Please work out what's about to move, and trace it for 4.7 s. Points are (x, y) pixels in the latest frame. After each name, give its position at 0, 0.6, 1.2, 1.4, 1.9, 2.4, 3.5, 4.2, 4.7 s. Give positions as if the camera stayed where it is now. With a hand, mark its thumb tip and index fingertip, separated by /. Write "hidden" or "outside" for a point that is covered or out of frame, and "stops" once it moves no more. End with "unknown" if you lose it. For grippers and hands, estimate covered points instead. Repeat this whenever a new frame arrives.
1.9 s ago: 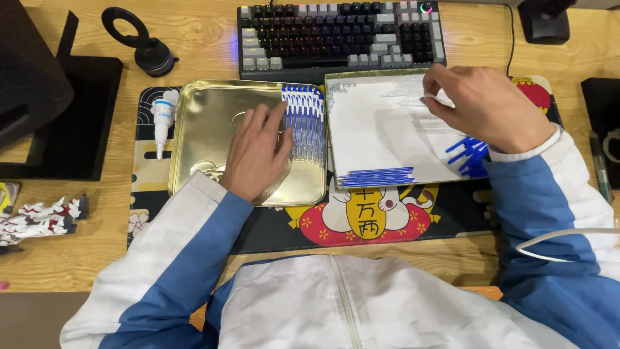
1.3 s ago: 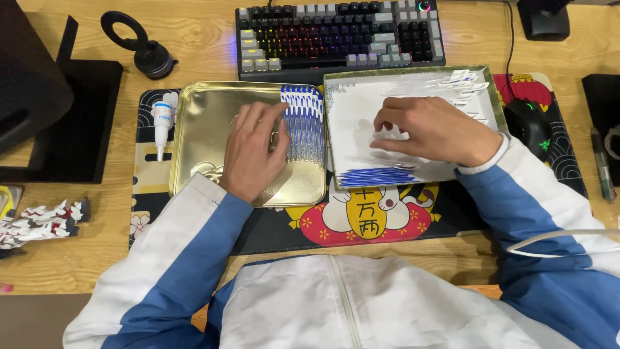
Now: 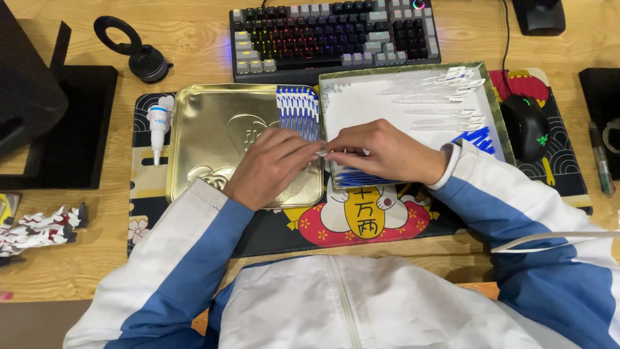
clear pen barrel with white clip: (339, 153) (332, 133) (332, 130) (332, 130) (332, 129) (330, 129) (322, 117) (324, 122) (324, 124)
left hand: (310, 157)/(323, 145) (302, 146)/(310, 134) (303, 143)/(309, 133) (303, 144)/(309, 133) (303, 143)/(309, 134) (302, 143)/(308, 133) (295, 136)/(302, 123) stops
right hand: (329, 152)/(325, 155) (336, 137)/(329, 128) (349, 131)/(339, 125) (347, 133)/(343, 128) (343, 132)/(345, 130) (356, 132)/(356, 121) (364, 107)/(357, 102) (358, 131)/(344, 106) (352, 175)/(353, 170)

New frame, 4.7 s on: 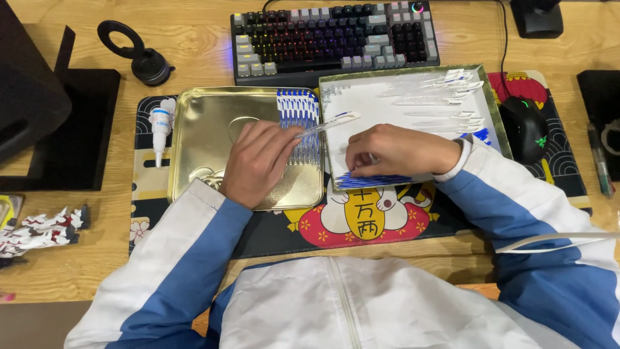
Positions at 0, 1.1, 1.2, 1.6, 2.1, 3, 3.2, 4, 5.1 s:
thin blue ink refill: hidden hidden hidden (363, 164) (376, 148) (413, 82) (424, 76) (404, 95) (396, 112)
right hand: (351, 176)/(352, 171) (347, 176)/(354, 176) (349, 175)/(355, 173) (357, 168)/(360, 166) (372, 151)/(364, 149) (371, 112)/(357, 113) (378, 109)/(364, 108) (364, 119)/(352, 115) (352, 143)/(335, 108)

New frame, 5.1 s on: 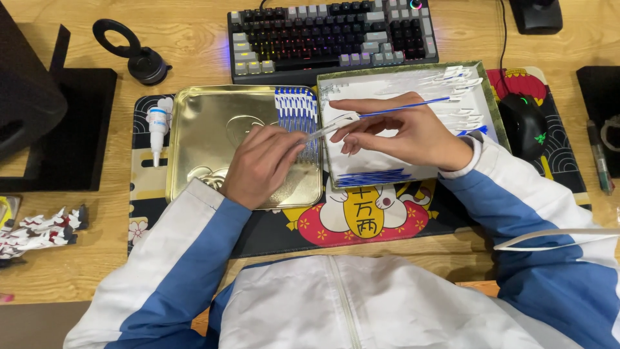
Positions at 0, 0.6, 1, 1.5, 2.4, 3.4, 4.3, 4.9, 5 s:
clear pen barrel with white clip: (325, 130) (316, 129) (318, 128) (319, 129) (319, 128) (327, 134) (334, 140) (268, 103) (256, 113)
thin blue ink refill: (395, 109) (324, 125) (314, 131) (313, 132) (314, 131) (319, 136) (326, 142) hidden hidden
blue pen plunger: hidden hidden (451, 151) (450, 154) (391, 105) (367, 121) (366, 133) (274, 68) (260, 80)
left hand: (301, 147)/(307, 136) (302, 147)/(301, 136) (302, 148)/(301, 135) (301, 147)/(300, 135) (300, 146)/(300, 136) (298, 146)/(304, 134) (301, 151)/(307, 141) (268, 129)/(264, 97) (258, 130)/(254, 102)
right hand: (351, 141)/(333, 105) (427, 153)/(420, 147) (456, 161)/(453, 155) (448, 159)/(456, 163) (383, 113)/(379, 109) (356, 138)/(338, 125) (336, 148)/(319, 142) (363, 97)/(362, 44) (370, 110)/(363, 62)

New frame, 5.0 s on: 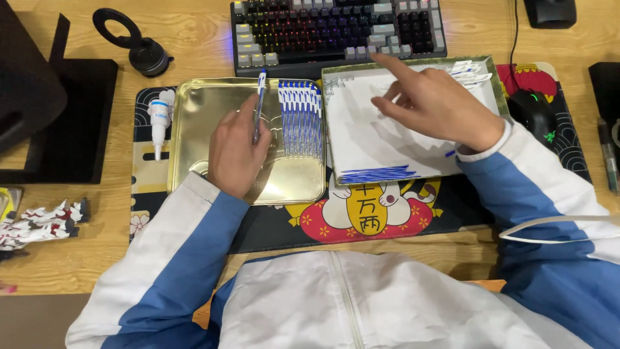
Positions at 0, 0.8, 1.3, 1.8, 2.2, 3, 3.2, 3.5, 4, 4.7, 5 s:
clear pen barrel with white clip: (259, 107) (278, 116) (278, 115) (278, 115) (278, 115) (278, 115) hidden hidden hidden hidden hidden
blue pen plunger: (263, 73) (275, 85) stops
clear pen barrel with white clip: hidden hidden hidden hidden (432, 100) (400, 91) (358, 125) (341, 144) (339, 120) (343, 124) (343, 125)
left hand: (261, 124)/(257, 95) (280, 131)/(274, 109) (286, 131)/(283, 103) (288, 131)/(285, 105) (290, 130)/(283, 104) (284, 125)/(283, 98) (292, 131)/(300, 103) (309, 151)/(323, 131) (299, 141)/(308, 128) stops
right hand: (375, 105)/(369, 55) (410, 114)/(407, 90) (414, 107)/(418, 88) (417, 108)/(418, 87) (425, 111)/(427, 106) (383, 97)/(383, 87) (351, 128)/(345, 118) (335, 149)/(324, 148) (368, 86)/(349, 85) (346, 132)/(329, 113) (354, 124)/(342, 114)

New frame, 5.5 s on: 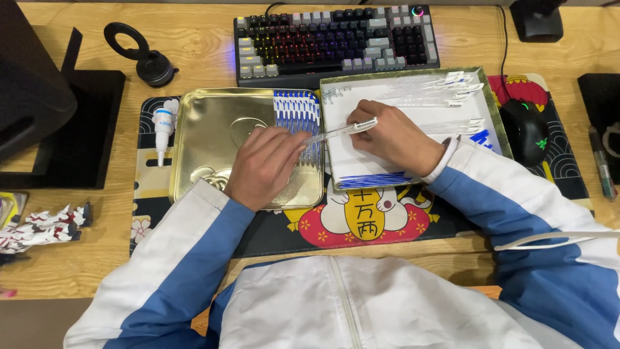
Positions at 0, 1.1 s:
clear pen barrel with white clip: (340, 132) (323, 114)
left hand: (303, 147)/(310, 136) (285, 134)/(294, 121)
right hand: (354, 131)/(353, 126) (364, 92)/(353, 92)

